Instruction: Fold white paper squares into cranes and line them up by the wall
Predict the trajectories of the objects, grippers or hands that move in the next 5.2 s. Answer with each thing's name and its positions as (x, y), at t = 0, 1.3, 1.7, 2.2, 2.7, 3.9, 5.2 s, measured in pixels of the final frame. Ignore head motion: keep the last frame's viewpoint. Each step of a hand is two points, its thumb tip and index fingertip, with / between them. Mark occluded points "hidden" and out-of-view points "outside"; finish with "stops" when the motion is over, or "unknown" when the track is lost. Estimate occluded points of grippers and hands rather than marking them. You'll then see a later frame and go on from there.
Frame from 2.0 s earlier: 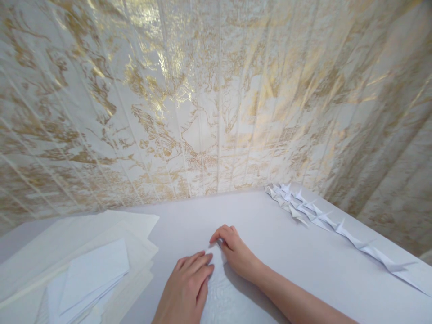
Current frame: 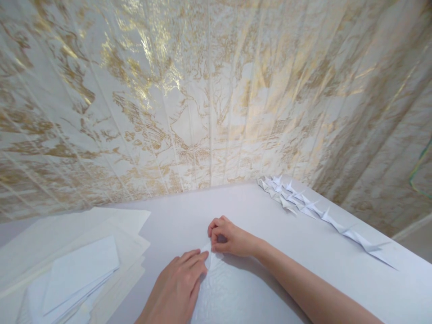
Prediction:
left hand: (195, 273)/(208, 275) (193, 285)/(213, 266) (195, 288)/(214, 265) (195, 282)/(215, 262) (192, 286)/(213, 263) (204, 284)/(213, 263) (208, 273)/(211, 265)
right hand: (211, 251)/(216, 251) (213, 252)/(217, 251) (211, 252)/(217, 251) (213, 259)/(212, 245) (220, 246)/(212, 239) (220, 272)/(203, 230) (222, 262)/(195, 248)

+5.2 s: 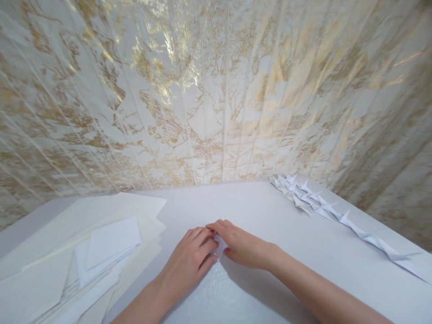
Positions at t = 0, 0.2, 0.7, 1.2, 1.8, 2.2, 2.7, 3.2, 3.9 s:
right hand: (231, 249)/(206, 234) (227, 253)/(207, 233) (223, 261)/(211, 246) (226, 255)/(216, 248) (226, 254)/(220, 253) (233, 241)/(221, 244) (228, 252)/(216, 245) (230, 253)/(213, 240) (225, 248)/(220, 253)

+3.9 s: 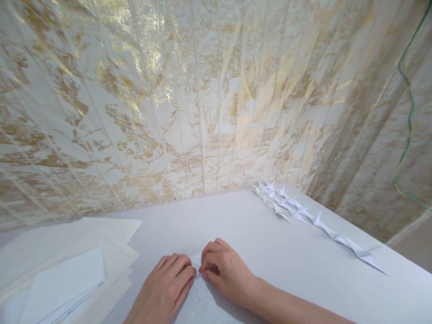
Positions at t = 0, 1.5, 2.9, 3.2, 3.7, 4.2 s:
small folded white paper: (196, 264) (198, 266) (197, 268) (197, 269) (196, 271) (192, 273)
left hand: (192, 278)/(195, 282) (188, 267)/(193, 279) (189, 268)/(192, 284) (187, 270)/(194, 282) (183, 277)/(191, 274) (189, 278)/(194, 276)
right hand: (207, 272)/(201, 279) (208, 267)/(205, 269) (204, 270)/(204, 269) (203, 272)/(204, 268) (204, 272)/(202, 270) (201, 272)/(200, 271)

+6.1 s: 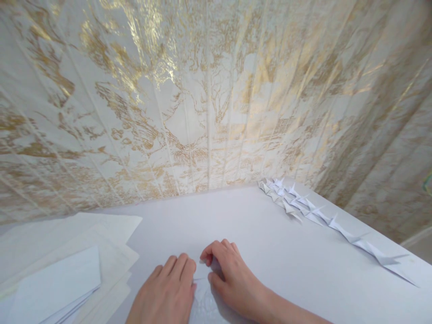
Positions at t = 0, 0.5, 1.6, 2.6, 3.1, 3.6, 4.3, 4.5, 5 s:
right hand: (220, 279)/(205, 266) (207, 286)/(202, 269) (222, 279)/(195, 278) (209, 272)/(208, 275) (212, 268)/(208, 271) (213, 268)/(207, 271) (211, 274)/(206, 270) (210, 279)/(206, 271) (220, 271)/(206, 266)

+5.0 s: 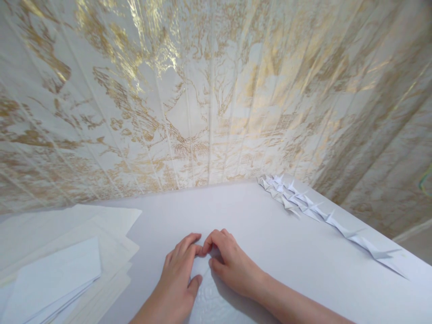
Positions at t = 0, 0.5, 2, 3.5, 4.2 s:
left hand: (192, 277)/(204, 256) (187, 300)/(211, 260) (195, 268)/(196, 265) (194, 260)/(194, 273) (194, 259)/(193, 270)
right hand: (220, 263)/(206, 258) (213, 267)/(206, 255) (216, 264)/(203, 248) (212, 267)/(200, 266) (212, 268)/(199, 270)

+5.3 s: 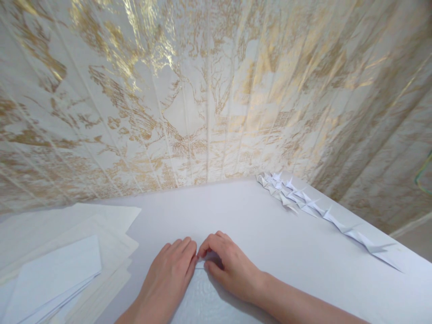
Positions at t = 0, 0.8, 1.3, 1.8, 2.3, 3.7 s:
right hand: (215, 264)/(201, 262) (212, 263)/(201, 262) (209, 263)/(199, 271) (209, 263)/(198, 276) (211, 263)/(197, 272) (208, 262)/(200, 275)

